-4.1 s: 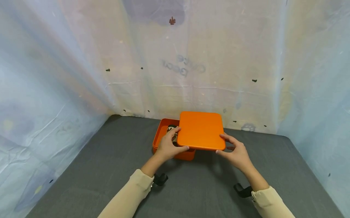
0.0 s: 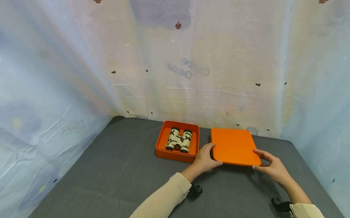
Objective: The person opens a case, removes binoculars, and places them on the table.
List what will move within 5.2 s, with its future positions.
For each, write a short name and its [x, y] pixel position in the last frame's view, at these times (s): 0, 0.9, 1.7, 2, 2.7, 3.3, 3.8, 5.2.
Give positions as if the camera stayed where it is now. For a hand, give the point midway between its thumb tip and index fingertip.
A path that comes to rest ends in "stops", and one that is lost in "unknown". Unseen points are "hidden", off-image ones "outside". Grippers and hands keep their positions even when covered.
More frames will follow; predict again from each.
orange square lid: [235, 147] [236, 152] [235, 154] stops
left hand: [217, 154] [219, 158] [218, 160] [218, 160] [218, 160] [219, 162] [205, 145] [157, 132]
right hand: [251, 158] [252, 163] [251, 165] [250, 166] [249, 163] [248, 157] [242, 154] [209, 134]

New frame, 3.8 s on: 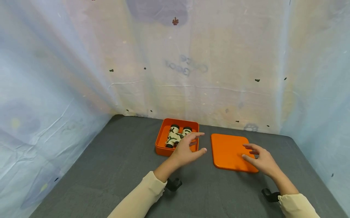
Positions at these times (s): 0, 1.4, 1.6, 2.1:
left hand: [204, 142] [156, 130] stops
right hand: [241, 151] [209, 131] [204, 130] [192, 130]

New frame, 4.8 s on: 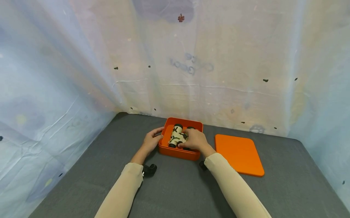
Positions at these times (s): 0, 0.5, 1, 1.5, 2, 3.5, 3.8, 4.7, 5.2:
camouflage binoculars: [182, 137] [182, 137] [182, 137] [182, 136] [182, 136] [186, 133] [187, 134] [196, 147] [200, 159]
right hand: [178, 139] [178, 139] [177, 139] [177, 138] [177, 137] [181, 134] [183, 135] [192, 150] [196, 162]

